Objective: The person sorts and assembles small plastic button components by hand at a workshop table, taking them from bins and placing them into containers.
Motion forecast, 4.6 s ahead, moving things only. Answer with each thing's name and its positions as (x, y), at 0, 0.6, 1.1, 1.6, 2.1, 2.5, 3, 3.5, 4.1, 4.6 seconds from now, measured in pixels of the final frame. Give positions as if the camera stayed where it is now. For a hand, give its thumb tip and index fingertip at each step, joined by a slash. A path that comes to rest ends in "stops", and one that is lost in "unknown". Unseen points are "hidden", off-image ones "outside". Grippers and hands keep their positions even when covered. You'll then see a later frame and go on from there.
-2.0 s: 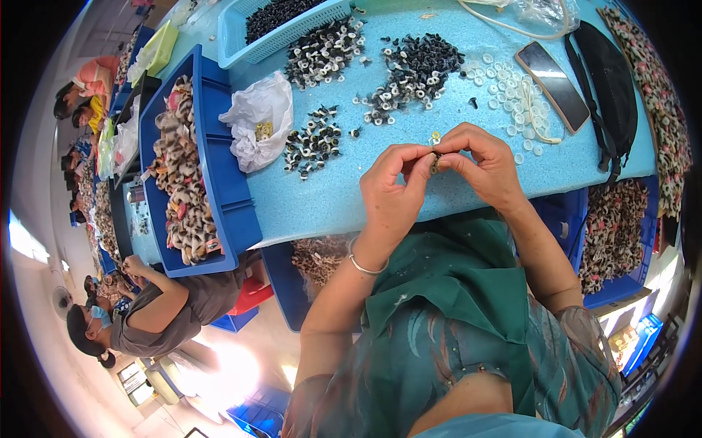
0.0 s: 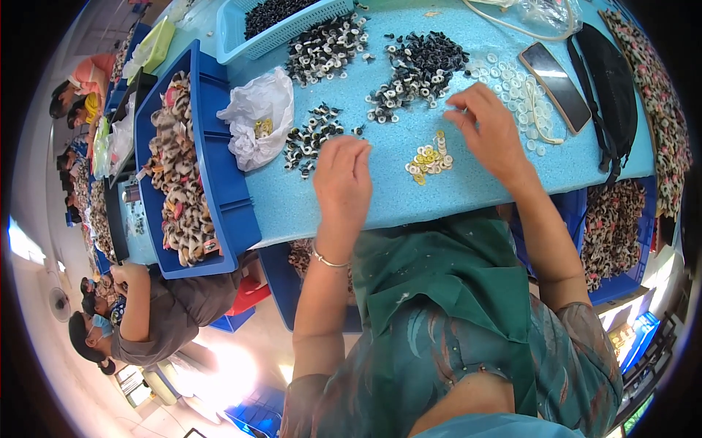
black plastic eye stud: (467, 73) (467, 73) (467, 74) (461, 124) (445, 143) (460, 141) (471, 130) (451, 145) hidden hidden
black plastic eye stud: (457, 90) (457, 90) (457, 90) (457, 90) (457, 90) (457, 90) (457, 90) (457, 90) (451, 94) (457, 135)
small gold and white ring: hidden hidden hidden (429, 129) (439, 144) (455, 143) hidden hidden hidden hidden
left hand: (374, 151)/(372, 147) (433, 116)/(432, 110) (435, 133)/(435, 129) (429, 127)/(427, 119) (436, 141)/(435, 132) (451, 143)/(451, 137) (443, 114)/(447, 107) (441, 149)/(441, 143) (381, 145)/(386, 137) (433, 137)/(436, 132)
right hand: (442, 128)/(445, 118) (466, 95)/(465, 90) (473, 97)/(469, 88) (465, 127)/(456, 117) (449, 148)/(444, 137) (463, 145)/(461, 135) (470, 141)/(473, 131) (452, 153)/(457, 143) (455, 95)/(457, 88) (462, 143)/(460, 133)

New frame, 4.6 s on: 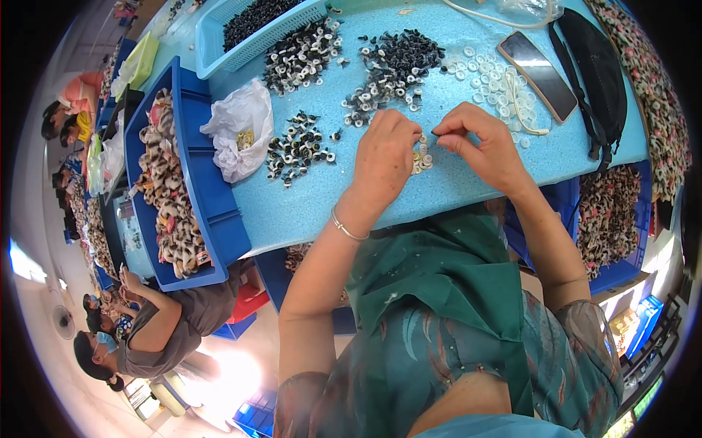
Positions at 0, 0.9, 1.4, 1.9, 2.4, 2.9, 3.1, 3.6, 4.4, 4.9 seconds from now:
black plastic eye stud: (435, 134) (439, 145) (446, 133) (426, 137) (417, 149) (398, 141) (402, 141) (399, 141) hidden hidden
left hand: (414, 136)/(417, 131) (424, 143)/(426, 142) (408, 113)/(416, 102) (415, 133)/(412, 130) (411, 154)/(410, 151) (391, 146)/(392, 140) (394, 145)/(394, 138) (396, 148)/(397, 140) (320, 142)/(321, 137) (394, 121)/(403, 101)
right hand: (443, 140)/(441, 131) (439, 155)/(437, 141) (446, 144)/(452, 136) (427, 148)/(433, 140) (418, 160)/(423, 147) (404, 149)/(411, 138) (406, 150)/(414, 138) (407, 149)/(413, 138) (482, 79)/(476, 65) (415, 45)/(407, 26)

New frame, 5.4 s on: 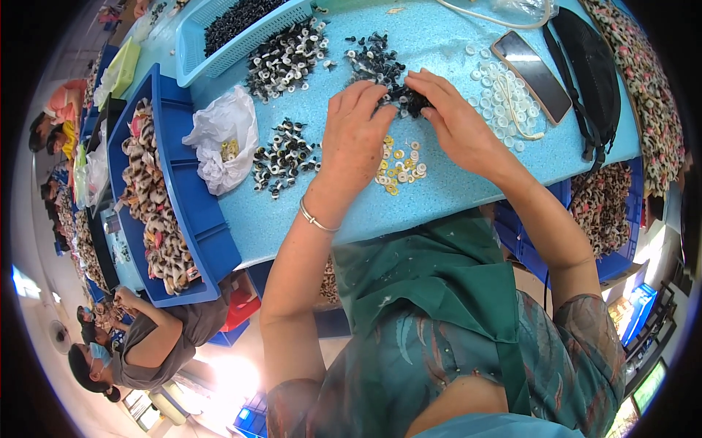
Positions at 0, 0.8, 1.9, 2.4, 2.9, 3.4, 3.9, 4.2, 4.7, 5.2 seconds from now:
black plastic eye stud: hidden hidden (419, 166) (423, 152) (414, 149) (400, 177) (403, 180) (359, 163) hidden hidden
black plastic eye stud: hidden hidden (457, 120) (457, 120) (457, 120) (457, 120) (457, 120) (451, 122) (442, 125) (403, 144)
left hand: (381, 125)/(392, 109) (408, 148)/(413, 143) (404, 160)/(411, 152) (394, 126)/(390, 123) (396, 135)/(392, 133) (392, 171)/(390, 170) (396, 184)/(392, 181) (354, 172)/(351, 168) (379, 140)/(379, 132) (381, 139)/(379, 134)
right hand: (427, 107)/(411, 81) (448, 127)/(455, 123) (429, 174)/(419, 155) (430, 164)/(432, 154) (421, 158)/(424, 148) (414, 182)/(414, 176) (410, 180)/(406, 170) (421, 153)/(424, 140) (447, 132)/(446, 124) (410, 150)/(408, 142)

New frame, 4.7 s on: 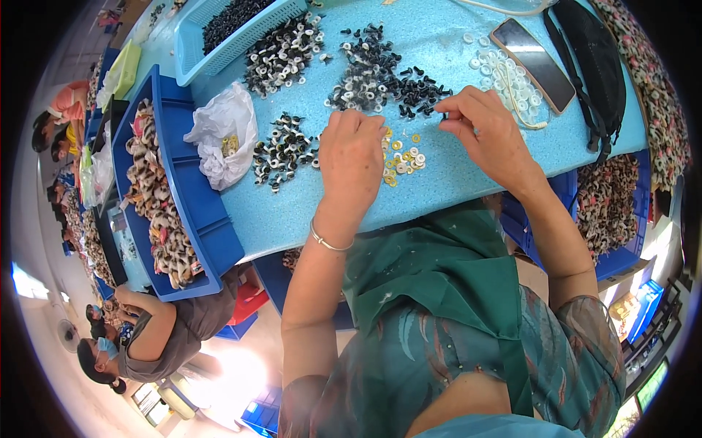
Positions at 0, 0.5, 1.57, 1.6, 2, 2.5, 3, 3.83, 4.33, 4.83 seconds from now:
black plastic eye stud: (443, 115) (403, 135) (407, 142) (408, 141) (410, 130) (400, 132) (405, 139) (412, 157) (414, 167) (414, 166)
small gold and white ring: hidden hidden hidden hidden hidden (389, 129) (401, 140) (411, 160) stops
left hand: (380, 131)/(380, 123) (382, 130)/(380, 125) (380, 123)/(382, 114) (376, 116)/(377, 107) (374, 113)/(376, 108) (386, 132)/(381, 128) (392, 144)/(387, 139) (406, 157)/(403, 152) (404, 164)/(405, 156) (407, 168)/(406, 160)
right hand: (449, 123)/(448, 114) (411, 141)/(409, 133) (415, 143)/(415, 137) (415, 142)/(416, 136) (416, 138)/(416, 130) (411, 141)/(412, 133) (414, 147)/(417, 139) (418, 162)/(417, 147) (417, 173)/(421, 156) (421, 172)/(422, 157)

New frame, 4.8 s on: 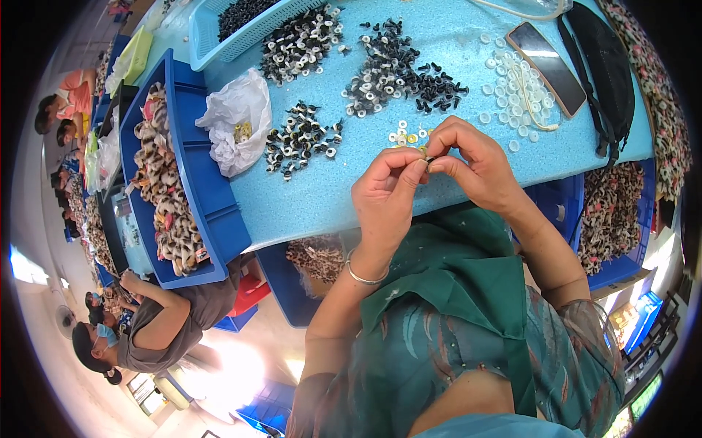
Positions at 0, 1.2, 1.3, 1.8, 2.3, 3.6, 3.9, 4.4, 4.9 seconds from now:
black plastic eye stud: hidden (424, 130) (421, 131) (419, 155) (419, 153) (390, 146) (409, 166) (356, 154) hidden
left hand: (421, 162)/(419, 154) (400, 124)/(398, 122) (401, 124)/(399, 123) (409, 143)/(409, 139) (413, 153)/(413, 153) (381, 145)/(383, 138) (395, 163)/(400, 160) (352, 157)/(346, 153) (324, 142)/(322, 132)
right hand: (433, 166)/(436, 151) (438, 127)/(437, 118) (435, 132)/(433, 125) (429, 157)/(425, 146) (430, 158)/(425, 146) (404, 154)/(405, 145) (416, 171)/(414, 159) (384, 164)/(371, 145) (349, 140)/(345, 135)

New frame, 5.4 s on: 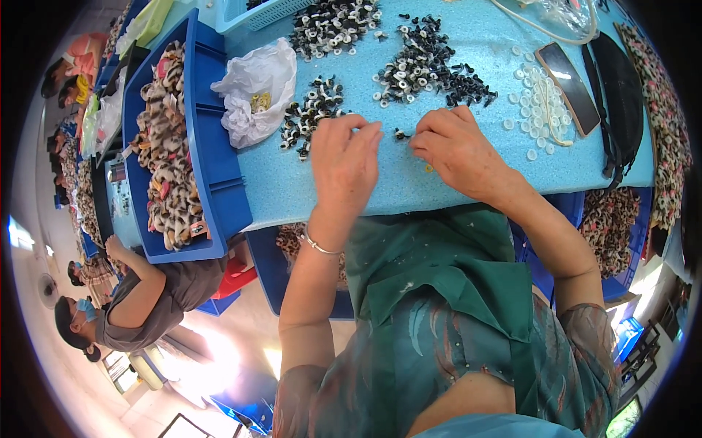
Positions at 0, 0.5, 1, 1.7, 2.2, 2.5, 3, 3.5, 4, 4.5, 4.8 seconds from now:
black plastic eye stud: hidden hidden hidden (448, 130) (443, 139) (446, 143) (444, 140) (424, 143) (438, 176) (375, 133) (358, 114)
left hand: (373, 136)/(374, 123) (389, 139)/(388, 131) (408, 132)/(412, 124) (422, 132)/(423, 126) (432, 139)/(430, 132) (437, 143)/(433, 138) (369, 103)/(370, 92) (397, 134)/(398, 122) (424, 173)/(428, 170) (372, 137)/(377, 123) (420, 135)/(421, 128)
right hand: (427, 154)/(420, 146) (465, 114)/(462, 106) (457, 110)/(458, 103) (454, 140)/(456, 132) (449, 151)/(450, 141) (447, 150)/(444, 134) (449, 147)/(450, 139) (431, 154)/(432, 146) (441, 178)/(443, 166) (459, 116)/(458, 103) (459, 113)/(462, 102)

